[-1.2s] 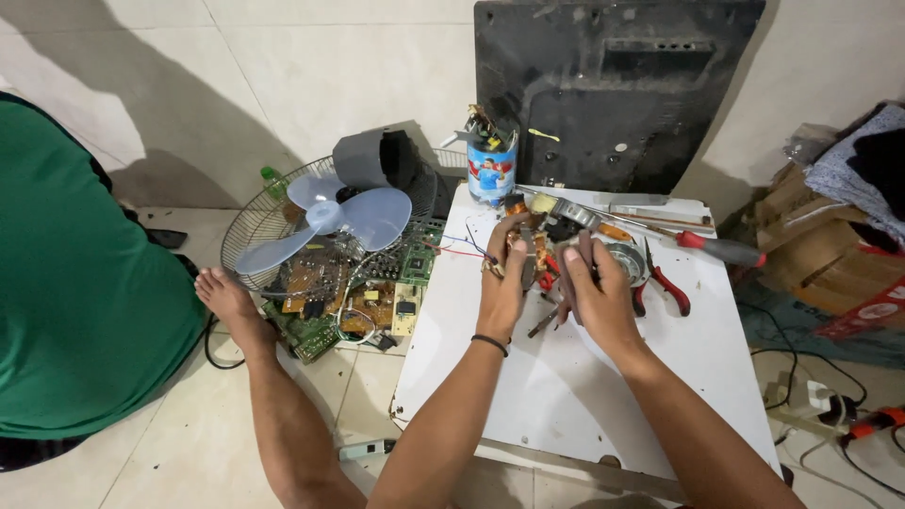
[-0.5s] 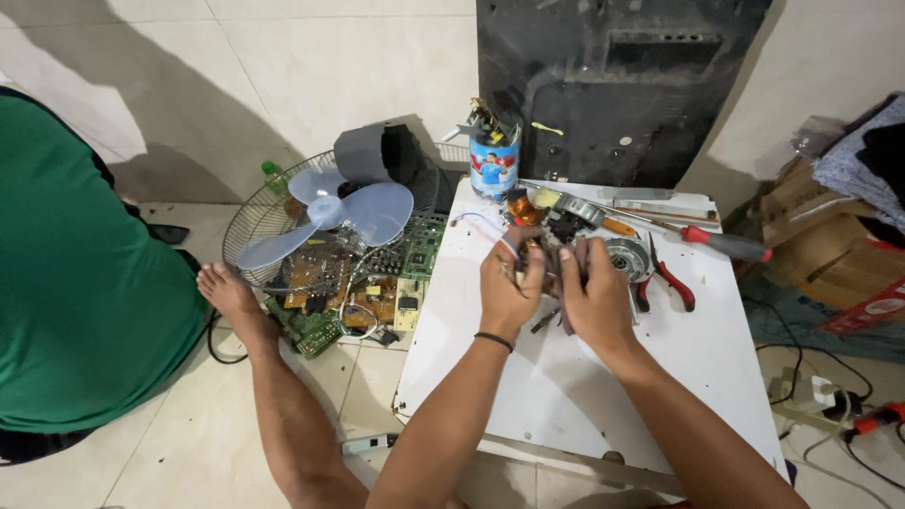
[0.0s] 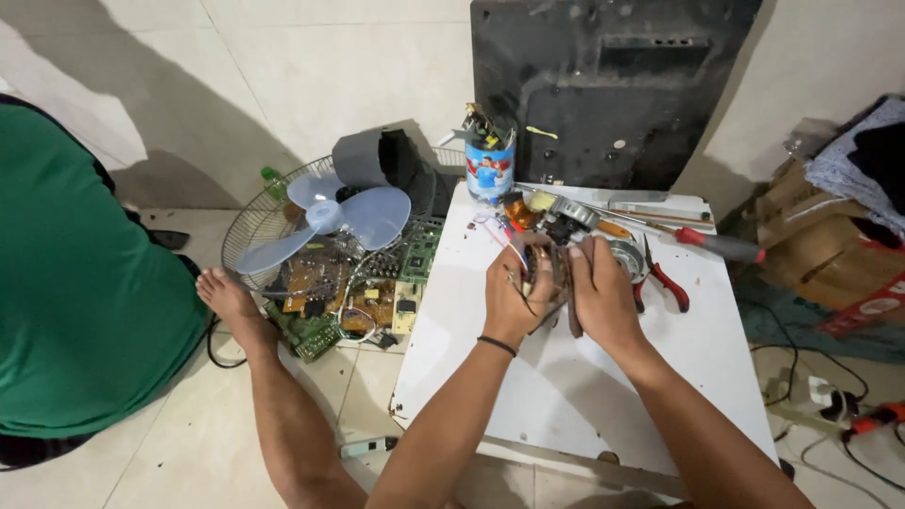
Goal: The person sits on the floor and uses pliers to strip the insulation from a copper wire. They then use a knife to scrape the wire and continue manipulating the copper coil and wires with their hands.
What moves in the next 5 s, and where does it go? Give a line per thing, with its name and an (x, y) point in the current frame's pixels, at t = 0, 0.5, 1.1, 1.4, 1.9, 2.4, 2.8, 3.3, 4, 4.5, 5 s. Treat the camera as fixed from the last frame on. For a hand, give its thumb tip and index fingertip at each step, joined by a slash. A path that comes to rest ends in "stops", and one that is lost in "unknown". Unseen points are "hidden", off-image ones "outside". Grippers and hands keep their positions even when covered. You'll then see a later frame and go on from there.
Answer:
motor stator with copper coils and wires: (539, 271) (538, 269) (538, 274) (528, 264) (528, 257) (524, 249) (534, 256) (530, 257) (540, 267) (547, 272) (548, 275)
dark brown flat metal tool: (573, 288) (569, 285) (574, 264) (573, 272) (571, 270) (576, 266) (571, 273) (564, 277) (561, 269) (569, 260) (570, 255)
left hand: (548, 260)/(546, 240) (548, 265)/(548, 242) (545, 263)/(548, 246) (522, 246)/(534, 231) (525, 242)/(534, 229) (515, 231)/(529, 208) (532, 237)/(545, 225) (530, 235)/(535, 227) (546, 240)/(545, 239) (548, 248)/(546, 249) (552, 251)/(548, 251)
right hand: (571, 239)/(575, 252) (564, 244)/(572, 250) (573, 232)/(580, 242) (589, 231)/(589, 253) (556, 248)/(558, 265) (550, 255)/(578, 279) (543, 266)/(573, 288) (567, 247)/(566, 255) (562, 241)/(573, 238) (572, 234)/(578, 229) (575, 236)/(581, 224)

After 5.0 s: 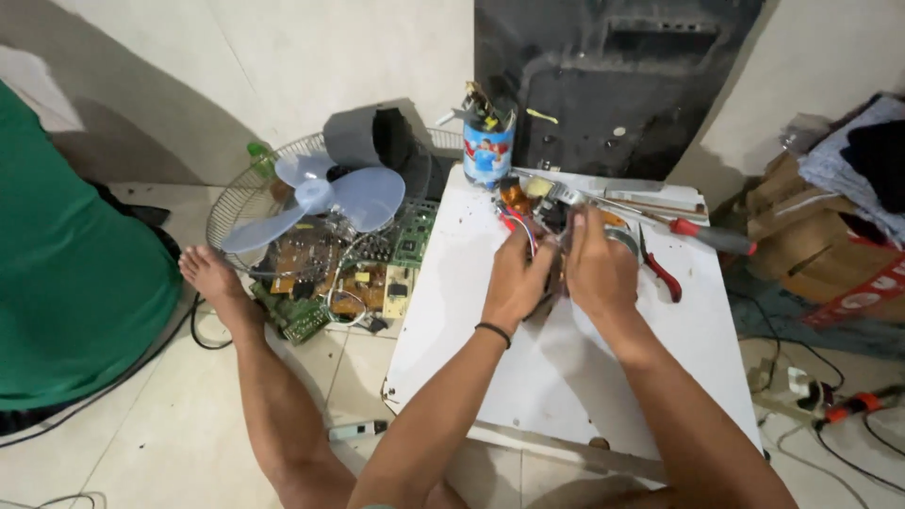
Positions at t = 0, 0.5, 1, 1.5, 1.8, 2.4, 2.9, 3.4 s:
dark brown flat metal tool: (568, 249) (567, 242) (551, 268) (576, 243) (574, 240) (556, 264) (561, 268) (552, 277)
right hand: (574, 230)/(580, 218) (576, 222)/(586, 209) (555, 243)/(563, 232) (579, 222)/(586, 216) (577, 221)/(585, 205) (563, 234)/(566, 222) (564, 239)/(567, 226) (557, 246)/(560, 226)

